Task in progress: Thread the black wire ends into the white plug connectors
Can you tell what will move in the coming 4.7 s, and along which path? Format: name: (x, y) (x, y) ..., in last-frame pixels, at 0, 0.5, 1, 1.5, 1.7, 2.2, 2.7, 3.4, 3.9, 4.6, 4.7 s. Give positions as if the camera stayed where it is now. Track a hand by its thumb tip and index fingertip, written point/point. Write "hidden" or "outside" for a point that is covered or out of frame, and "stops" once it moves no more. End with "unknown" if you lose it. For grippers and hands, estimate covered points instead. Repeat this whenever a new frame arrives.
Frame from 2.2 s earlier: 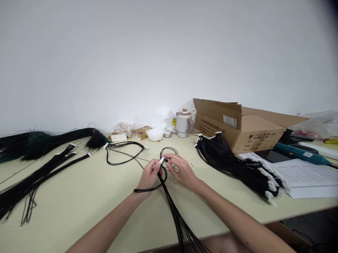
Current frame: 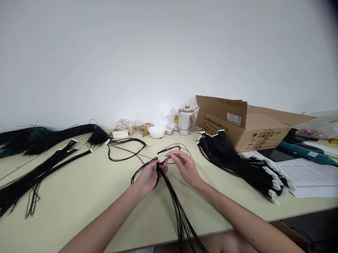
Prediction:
left hand: (160, 160)/(160, 161) (157, 158)/(159, 160) (160, 157)/(163, 160) (162, 157)/(163, 160) (162, 157)/(163, 162) (166, 159)/(166, 166) (168, 160)/(166, 166) (164, 162)/(164, 164) unknown

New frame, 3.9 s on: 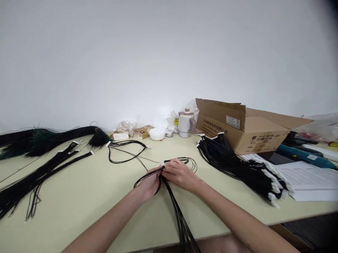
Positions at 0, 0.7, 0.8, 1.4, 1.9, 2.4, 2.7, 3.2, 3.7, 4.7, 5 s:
right hand: (165, 176)/(163, 176) (168, 174)/(163, 171) (168, 174)/(164, 172) (168, 173)/(165, 172) (168, 171)/(164, 170) (168, 172)/(165, 171) (167, 170)/(164, 169) (167, 170)/(164, 168) (168, 169)/(164, 171) (205, 138)/(202, 133) (172, 164)/(173, 166)

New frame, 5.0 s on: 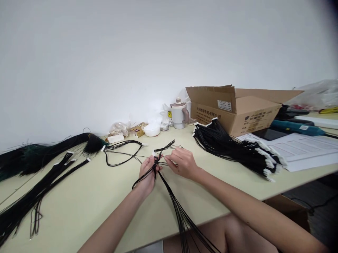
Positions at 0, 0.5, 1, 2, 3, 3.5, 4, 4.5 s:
black wire bundle with white connectors: (157, 169) (158, 169) (160, 172) (161, 174) (159, 169) stops
left hand: (156, 156)/(159, 157) (158, 156)/(160, 158) (157, 156)/(158, 159) (162, 158)/(163, 165) (158, 158)/(160, 159) stops
right hand: (167, 159)/(169, 161) (167, 159)/(170, 162) (168, 158)/(170, 161) (167, 159)/(166, 161) (163, 167)/(159, 167) (163, 168)/(161, 169) (163, 168)/(160, 168) (163, 167)/(159, 166)

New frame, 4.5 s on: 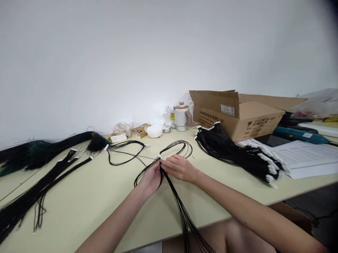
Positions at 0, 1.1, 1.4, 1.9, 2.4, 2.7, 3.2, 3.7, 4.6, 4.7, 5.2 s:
right hand: (166, 168)/(162, 167) (166, 167)/(161, 166) (175, 153)/(173, 153) (205, 129)/(203, 132) (172, 157)/(172, 157) (173, 157)/(174, 157) (174, 157)/(174, 157) (174, 156)/(174, 156) (170, 158)/(172, 159) (170, 157)/(172, 159) (169, 160)/(172, 161)

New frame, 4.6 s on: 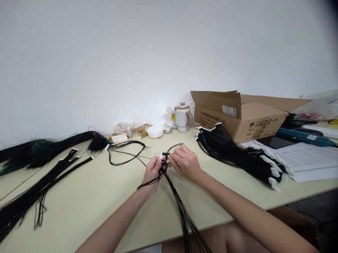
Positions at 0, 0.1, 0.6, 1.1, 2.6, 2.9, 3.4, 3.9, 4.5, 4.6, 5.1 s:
black wire bundle with white connectors: (164, 172) (164, 172) (164, 174) (165, 175) (160, 169) (159, 168) (158, 169) (156, 169) (160, 169) stops
left hand: (164, 157)/(165, 163) (164, 157)/(165, 162) (163, 158)/(165, 163) (165, 160)/(167, 165) (159, 160)/(160, 160) (160, 159)/(160, 160) (158, 159)/(158, 160) (157, 160)/(157, 160) (161, 157)/(163, 160) stops
right hand: (170, 158)/(172, 160) (171, 158)/(172, 160) (169, 161)/(173, 162) (170, 163)/(167, 163) (165, 167)/(161, 168) (167, 163)/(163, 163) (171, 153)/(167, 153) unknown

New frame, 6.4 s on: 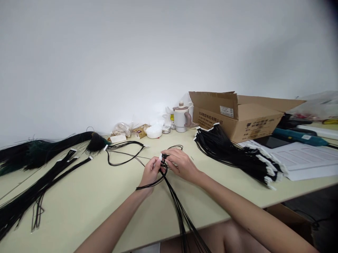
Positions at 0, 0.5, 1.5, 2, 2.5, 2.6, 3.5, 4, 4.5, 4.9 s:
black wire bundle with white connectors: (162, 174) (161, 172) (161, 169) (159, 168) (157, 167) (157, 167) (158, 167) (158, 165) (163, 171) (163, 172)
left hand: (163, 159)/(163, 165) (161, 159)/(163, 163) (160, 160)/(161, 162) (158, 159)/(159, 160) (158, 158)/(159, 160) (158, 158)/(160, 160) (159, 157)/(161, 159) (160, 157)/(162, 157) (163, 159)/(165, 162) (164, 159)/(165, 163)
right hand: (168, 161)/(167, 163) (168, 160)/(167, 161) (165, 167)/(164, 167) (165, 165)/(161, 165) (195, 136)/(192, 135) (184, 145)/(181, 143) (172, 157)/(171, 157) (171, 156)/(171, 156) (169, 160)/(169, 160) (169, 159)/(170, 161)

